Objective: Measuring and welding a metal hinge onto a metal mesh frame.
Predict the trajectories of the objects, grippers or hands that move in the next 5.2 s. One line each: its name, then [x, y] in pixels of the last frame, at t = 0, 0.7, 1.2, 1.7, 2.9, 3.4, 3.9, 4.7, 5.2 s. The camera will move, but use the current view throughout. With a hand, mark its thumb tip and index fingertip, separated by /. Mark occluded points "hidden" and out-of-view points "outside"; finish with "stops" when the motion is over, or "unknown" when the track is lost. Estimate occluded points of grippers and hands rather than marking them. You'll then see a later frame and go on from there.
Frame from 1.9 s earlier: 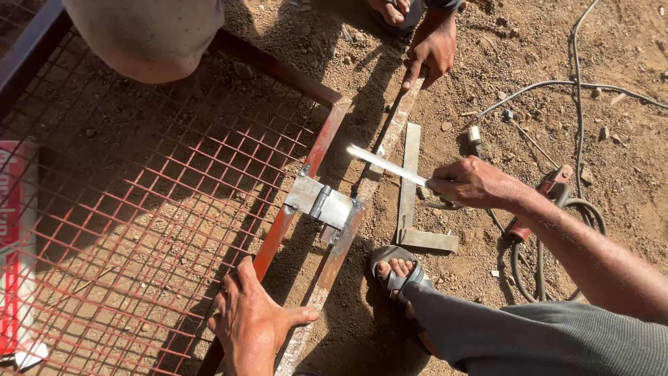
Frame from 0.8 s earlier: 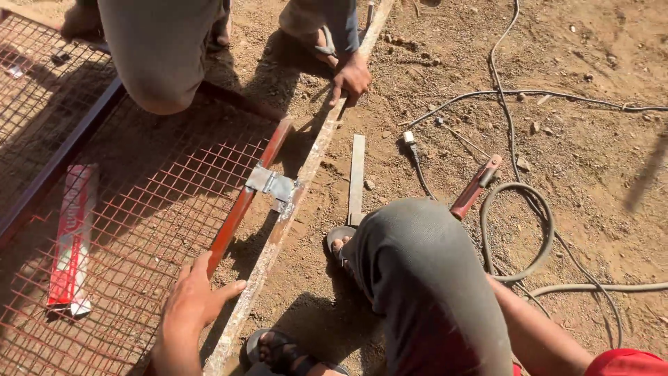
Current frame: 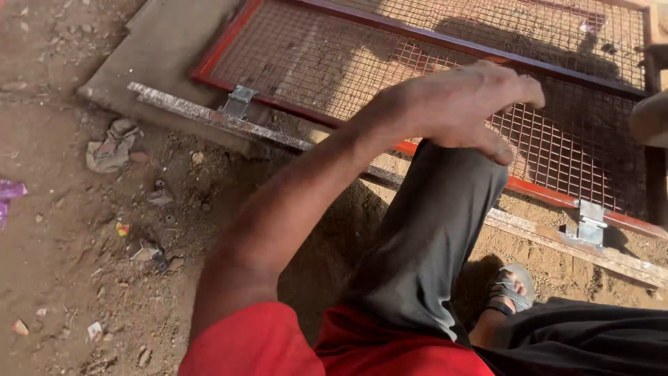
green tape measure: hidden hidden [290, 102] [260, 166] [199, 198] [191, 192] stops
left hand: [506, 162]/[533, 100] [369, 116]/[375, 68] [329, 130]/[301, 70] [265, 153]/[262, 153] [204, 190]/[196, 200] [197, 185]/[190, 196] [194, 187]/[187, 195] [195, 187]/[188, 198] [195, 190]/[189, 200]

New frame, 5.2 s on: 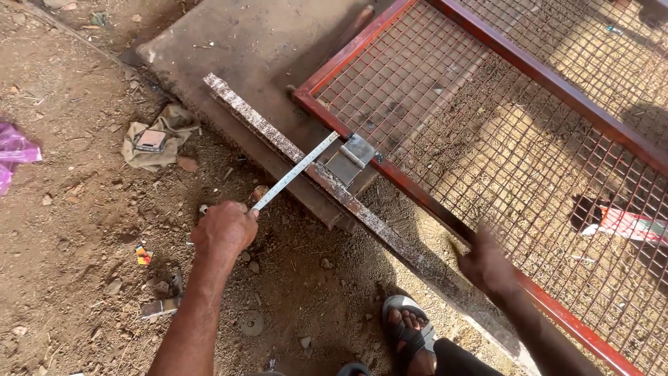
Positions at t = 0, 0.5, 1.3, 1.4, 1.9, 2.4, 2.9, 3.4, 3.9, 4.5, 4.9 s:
green tape measure: [250, 214] [251, 216] [250, 216] [249, 215] [250, 214] [249, 215] [250, 215] [248, 213] [247, 213] [264, 253] [276, 279]
left hand: [255, 216]/[242, 222] [258, 213]/[245, 219] [254, 215]/[243, 223] [253, 215]/[243, 222] [254, 216]/[246, 227] [255, 214]/[244, 221] [255, 217]/[246, 225] [253, 214]/[242, 217] [251, 213]/[242, 216] [257, 241]/[227, 234] [273, 199]/[261, 203]
right hand: [445, 238]/[463, 200] [456, 228]/[477, 194] [450, 244]/[442, 203] [452, 247]/[447, 201] [474, 219]/[472, 183] [467, 202]/[464, 158] [442, 218]/[432, 179] [431, 218]/[414, 190] [430, 219]/[416, 188] [415, 218]/[400, 183] [366, 200]/[353, 168]

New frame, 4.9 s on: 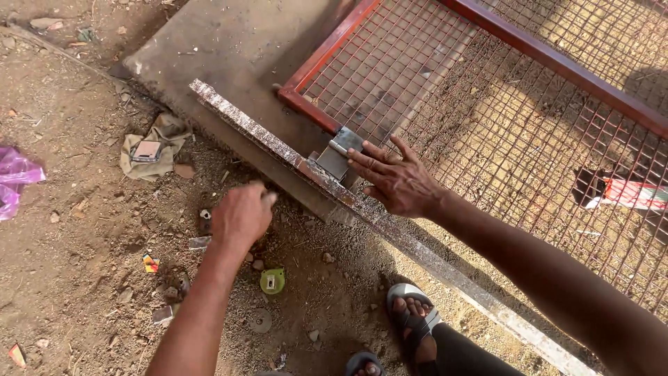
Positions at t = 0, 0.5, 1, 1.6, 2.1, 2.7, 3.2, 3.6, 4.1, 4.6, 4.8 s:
ball-peen hammer: hidden hidden [291, 101] [276, 71] [283, 62] stops
red metal mesh frame: [511, 110] [511, 110] [486, 119] [480, 121] [491, 121] [485, 123] [487, 127] [477, 138] [479, 142] [480, 138] [483, 133]
long rusty metal bar: [391, 232] [391, 232] [391, 232] [391, 232] [391, 232] [391, 232] [391, 232] [374, 217] [378, 221] [374, 213] [374, 210]
left hand: [272, 198]/[261, 202] [290, 104]/[287, 98] [293, 120]/[292, 99] [262, 95]/[263, 83] [314, 111]/[302, 104] [324, 96]/[299, 91] [320, 96]/[300, 93] [321, 94]/[304, 95] stops
right hand: [364, 193]/[349, 161] [403, 179]/[401, 143] [450, 224]/[455, 214] [453, 217]/[456, 209] [449, 218]/[455, 213] [447, 219]/[454, 206] [446, 218]/[453, 198] [428, 275]/[429, 243] [439, 268]/[431, 248] stops

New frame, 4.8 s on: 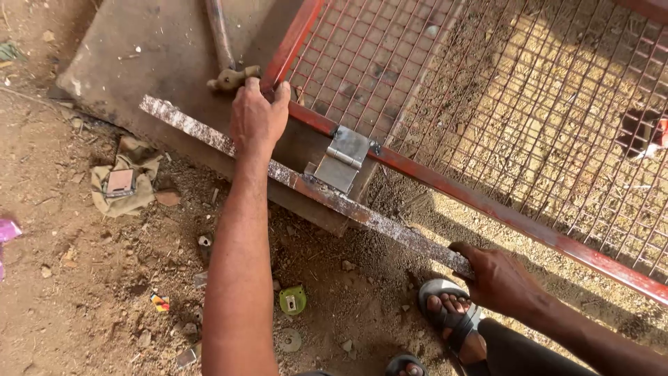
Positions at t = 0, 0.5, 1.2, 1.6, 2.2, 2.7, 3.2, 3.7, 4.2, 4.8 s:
green tape measure: [292, 301] [292, 301] [292, 301] [322, 286] [391, 250] [420, 251] [383, 244] [213, 231] [210, 243] [204, 244]
red metal mesh frame: [501, 104] [552, 70] stops
long rusty metal bar: [376, 221] [375, 221] [350, 231] [343, 226] [356, 249] [362, 288] stops
left hand: [287, 85]/[265, 88] [287, 86]/[255, 70] [305, 327]/[274, 316] [305, 274]/[292, 254] [395, 266]/[394, 250] [440, 272]/[418, 241] [385, 259]/[374, 248] [215, 230]/[207, 232] [214, 239]/[204, 241] [215, 237]/[203, 236]
right hand: [463, 270]/[445, 247] [458, 272]/[446, 248] [436, 244]/[446, 218] [445, 249]/[451, 215] [440, 269]/[439, 232] [455, 252]/[447, 218] [434, 236]/[439, 234] [438, 215]/[432, 178] [448, 214]/[444, 176] [445, 213]/[442, 175]

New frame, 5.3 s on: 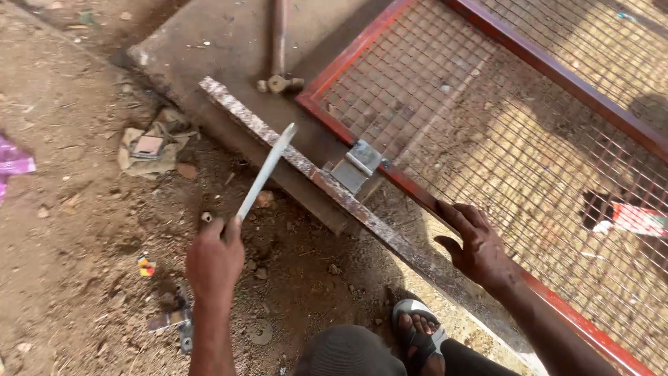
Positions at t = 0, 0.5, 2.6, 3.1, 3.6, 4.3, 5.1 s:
green tape measure: [231, 227] [272, 341] stops
welding electrode holder: hidden hidden hidden hidden [640, 269] [562, 248] [529, 243]
left hand: [236, 223]/[224, 226] [307, 240]/[295, 233] [254, 141]/[248, 112] [278, 109]/[275, 99] [303, 115]/[319, 92] [311, 120]/[315, 102] [309, 119]/[315, 101]

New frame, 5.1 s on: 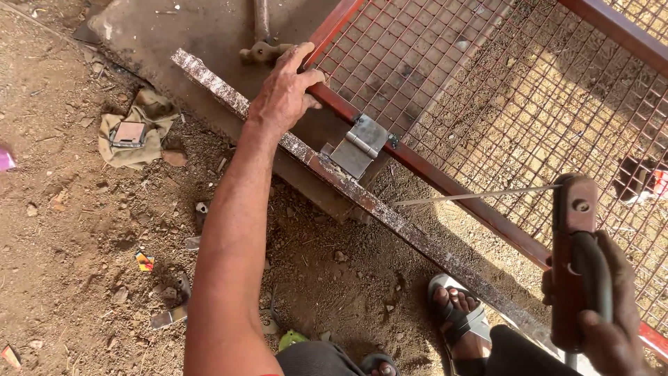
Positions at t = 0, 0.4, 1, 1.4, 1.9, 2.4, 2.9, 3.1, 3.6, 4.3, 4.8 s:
welding electrode holder: [574, 256] [556, 252] [507, 246] [490, 254] [493, 261] [484, 256] [491, 259] [485, 259] [483, 264] [509, 246] [493, 249]
right hand: [574, 307]/[604, 237] [540, 308]/[586, 236] [481, 309]/[519, 241] [467, 311]/[503, 240] [464, 315]/[503, 245] [464, 310]/[503, 239] [462, 305]/[499, 235] [463, 308]/[497, 232] [458, 306]/[495, 240] [469, 312]/[506, 242] [461, 307]/[498, 234]

